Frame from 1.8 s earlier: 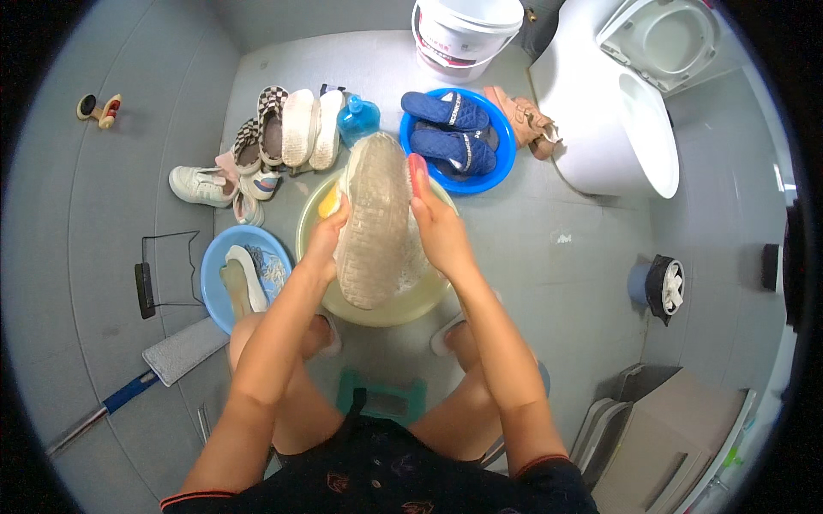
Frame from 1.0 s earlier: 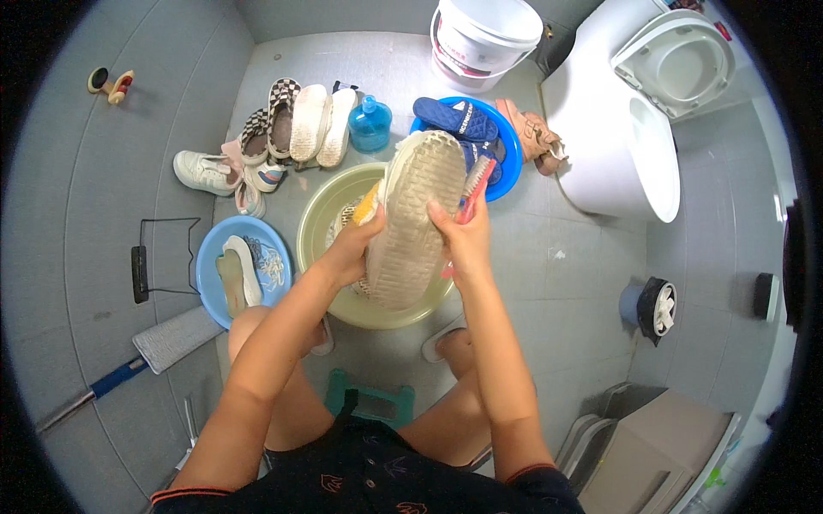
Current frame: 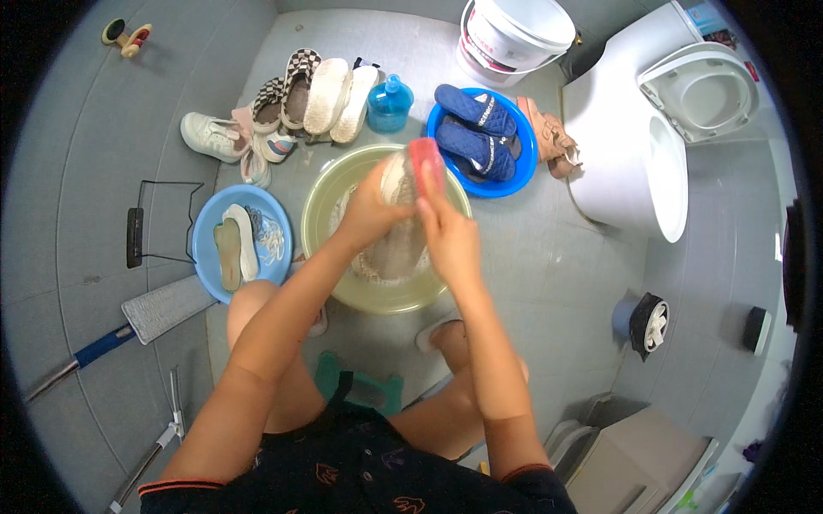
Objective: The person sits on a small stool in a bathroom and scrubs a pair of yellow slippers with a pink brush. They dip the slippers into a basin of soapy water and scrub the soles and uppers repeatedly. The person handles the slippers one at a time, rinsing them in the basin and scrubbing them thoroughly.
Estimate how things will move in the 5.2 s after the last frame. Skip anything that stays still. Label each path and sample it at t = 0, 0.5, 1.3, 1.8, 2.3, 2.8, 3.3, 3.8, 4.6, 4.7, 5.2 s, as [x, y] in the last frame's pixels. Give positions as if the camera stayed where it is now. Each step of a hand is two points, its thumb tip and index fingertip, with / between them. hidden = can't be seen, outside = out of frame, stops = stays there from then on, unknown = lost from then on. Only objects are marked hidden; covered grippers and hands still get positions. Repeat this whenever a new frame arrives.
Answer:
yellow and white slipper: [399, 216] [394, 223] [401, 223] [391, 216] [404, 219] [397, 218] [396, 234] [397, 234] [395, 189] stops
pink scrub brush: [428, 173] [423, 188] [440, 176] [430, 192] [445, 173] [435, 187] [432, 174] [415, 193] [426, 165] [409, 187] [423, 178]
left hand: [416, 208]/[405, 155] [407, 207]/[402, 162] [410, 209]/[405, 167] [401, 197]/[393, 158] [406, 196]/[400, 161] [412, 200]/[406, 163] [412, 209]/[411, 173] [416, 213]/[413, 172] [365, 154]/[391, 155] [367, 158]/[389, 161] [354, 156]/[384, 156]
right hand: [421, 205]/[428, 170] [413, 221]/[423, 182] [430, 206]/[441, 174] [418, 221]/[430, 184] [435, 200]/[443, 169] [429, 212]/[439, 174] [425, 206]/[432, 172] [410, 227]/[418, 185] [415, 207]/[421, 165] [402, 217]/[412, 176] [413, 216]/[423, 174]

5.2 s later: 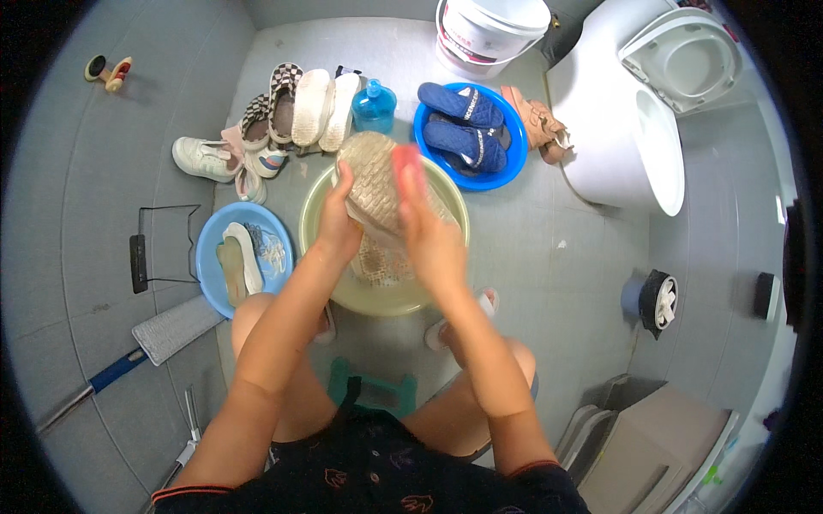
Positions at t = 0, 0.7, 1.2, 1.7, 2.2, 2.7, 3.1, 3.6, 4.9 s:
yellow and white slipper: [382, 193] [370, 181] [369, 187] [385, 246] [399, 222] [391, 230] [380, 233] [380, 229] [409, 235]
pink scrub brush: [409, 177] [419, 176] [464, 187] [486, 193] [500, 210] [482, 226] [477, 217] [441, 222] [454, 224]
left hand: [339, 164]/[370, 160] [319, 157]/[355, 146] [343, 154]/[347, 151] [401, 209]/[373, 210] [429, 237]/[419, 206] [389, 228]/[387, 205] [360, 220]/[372, 218] [349, 208]/[368, 197] [407, 271]/[402, 246]
right hand: [403, 216]/[409, 174] [408, 211]/[415, 172] [457, 213]/[467, 179] [476, 217]/[489, 185] [493, 244]/[506, 207] [475, 261]/[485, 227] [470, 250]/[479, 218] [441, 253]/[446, 218] [451, 256]/[457, 217]

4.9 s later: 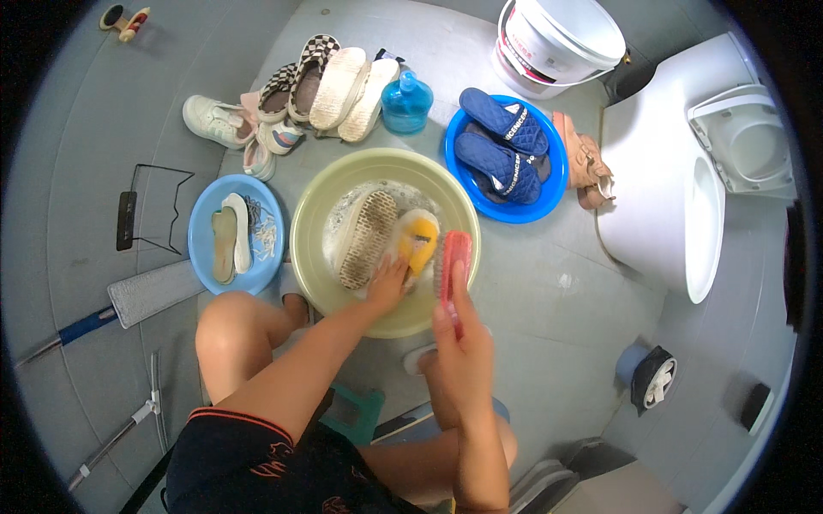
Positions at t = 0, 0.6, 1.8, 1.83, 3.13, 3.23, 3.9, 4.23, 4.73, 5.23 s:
yellow and white slipper: [414, 249] [418, 246] [305, 86] stops
yellow and white slipper: [365, 239] [365, 239] [373, 223] [373, 222] [393, 247] [397, 254] [413, 260] [435, 234] [466, 240] [486, 253]
pink scrub brush: [454, 272] [462, 267] [438, 251] [442, 252] [472, 268] [469, 269] [467, 263] [517, 250] [503, 292] [593, 241]
left hand: [403, 286]/[404, 259] [420, 257]/[417, 242] [390, 249]/[380, 216] [390, 256]/[379, 219] [387, 230]/[389, 236] [394, 236]/[392, 235] [404, 274]/[406, 244] [407, 282]/[418, 261] [384, 210]/[392, 200] [409, 246]/[420, 218]
right hand: [440, 311]/[460, 265] [444, 308]/[467, 266] [421, 298]/[444, 251] [424, 299]/[448, 252] [452, 307]/[487, 266] [449, 299]/[488, 263] [465, 235]/[453, 222] [492, 237]/[487, 211] [523, 250]/[519, 216] [520, 270]/[542, 226]

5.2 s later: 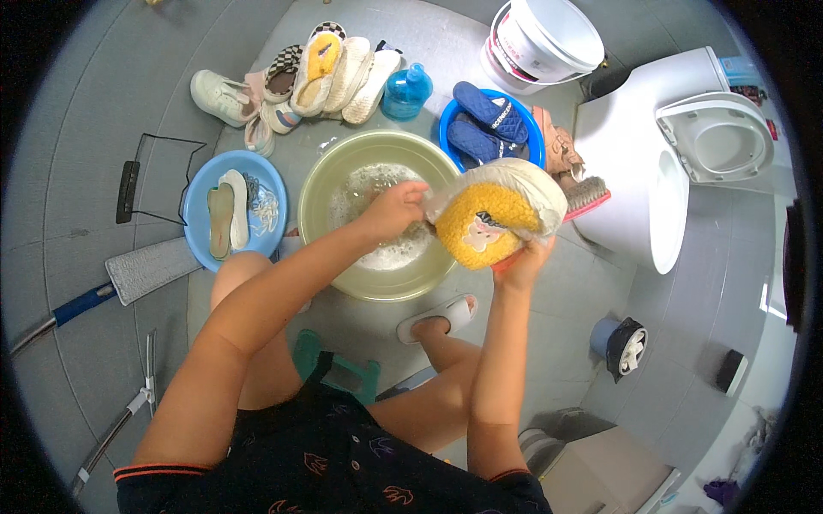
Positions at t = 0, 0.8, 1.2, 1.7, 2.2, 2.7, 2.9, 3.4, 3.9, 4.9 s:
yellow and white slipper: [495, 212] [478, 232] [424, 198] [348, 158] [354, 157] [362, 141] [384, 129] [385, 115] [383, 119] [378, 136]
pink scrub brush: [576, 206] [552, 181] [493, 189] [420, 220] [416, 203] [437, 216] [445, 168] [433, 121] [434, 110] [493, 158]
left hand: [421, 211]/[428, 189] [452, 247]/[463, 214] [424, 183]/[422, 182] [332, 138]/[336, 149] [337, 132]/[342, 144] [347, 122]/[349, 131] [375, 122]/[377, 112] [385, 109]/[393, 100] [389, 112]/[393, 97] [375, 125]/[375, 126]
right hand: [520, 227]/[535, 194] [510, 223]/[504, 197] [469, 196]/[458, 190] [407, 226]/[421, 219] [402, 226]/[422, 200] [432, 212]/[427, 199] [443, 166]/[439, 158] [434, 124]/[427, 120] [432, 116]/[425, 112] [485, 169]/[481, 155]

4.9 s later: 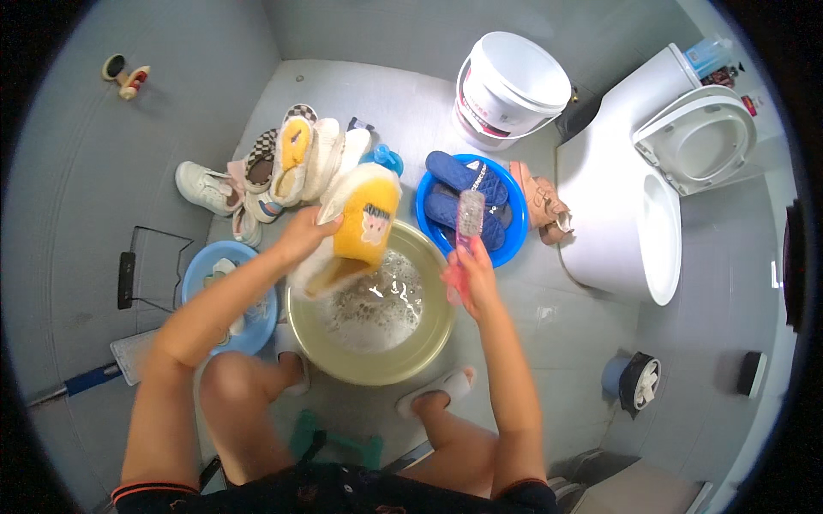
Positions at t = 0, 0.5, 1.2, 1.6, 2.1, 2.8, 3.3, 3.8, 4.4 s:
yellow and white slipper: [348, 229] [365, 260] [362, 261] [382, 255] [379, 257] [361, 255] [372, 268] [371, 270] [383, 277]
pink scrub brush: [465, 234] [450, 322] [439, 356] [426, 343] [428, 293] [369, 338] [447, 366] [379, 304] hidden
left hand: [343, 218]/[346, 218] [333, 238]/[366, 231] [332, 228]/[380, 224] [352, 239]/[383, 228] [353, 251]/[381, 230] [292, 225]/[374, 214] [299, 224]/[377, 221] [303, 229]/[381, 222] [331, 238]/[399, 238]
right hand: [458, 248]/[454, 233] [441, 348]/[434, 322] [442, 389]/[443, 332] [436, 370]/[439, 317] [432, 342]/[443, 297] [383, 356]/[370, 313] [451, 393]/[454, 332] [397, 346]/[396, 306] [402, 285]/[404, 281]

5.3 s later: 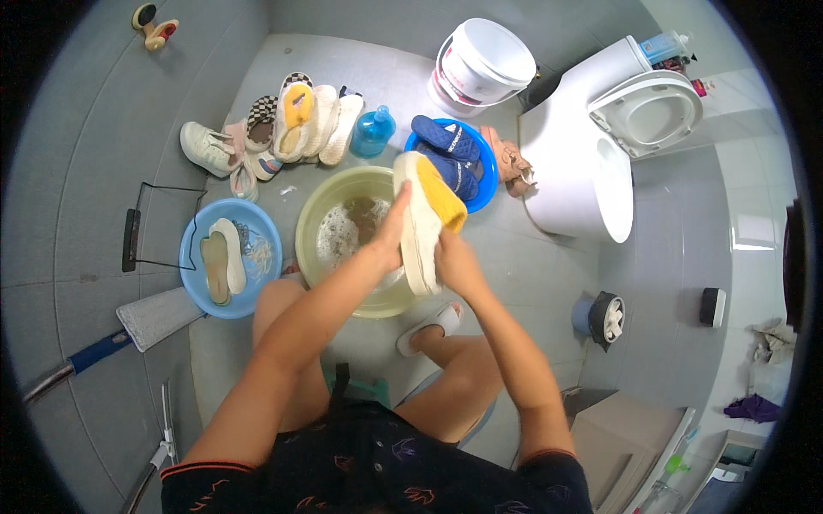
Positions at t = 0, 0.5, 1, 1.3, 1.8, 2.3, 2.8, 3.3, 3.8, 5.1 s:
yellow and white slipper: [426, 216] [420, 208] [396, 178] [394, 186] [401, 192] [414, 204] [414, 198] [423, 196] [433, 208] [425, 216]
pink scrub brush: hidden [429, 224] [419, 242] [425, 212] [438, 224] [428, 187] [460, 191] [414, 209] [431, 204] [469, 173]
left hand: [406, 181]/[435, 190] [389, 170]/[427, 173] [355, 147]/[401, 143] [354, 152]/[395, 149] [361, 155]/[402, 154] [383, 164]/[422, 169] [385, 161]/[422, 169] [379, 162]/[433, 170] [434, 255]/[428, 170] [422, 245]/[433, 168]
right hand: [435, 245]/[431, 234] [424, 247]/[420, 227] [429, 266]/[424, 234] [425, 236]/[423, 203] [441, 254]/[443, 221] [431, 216]/[431, 182] [460, 221]/[462, 195] [421, 246]/[415, 208] [449, 241]/[435, 198] [470, 216]/[467, 170]

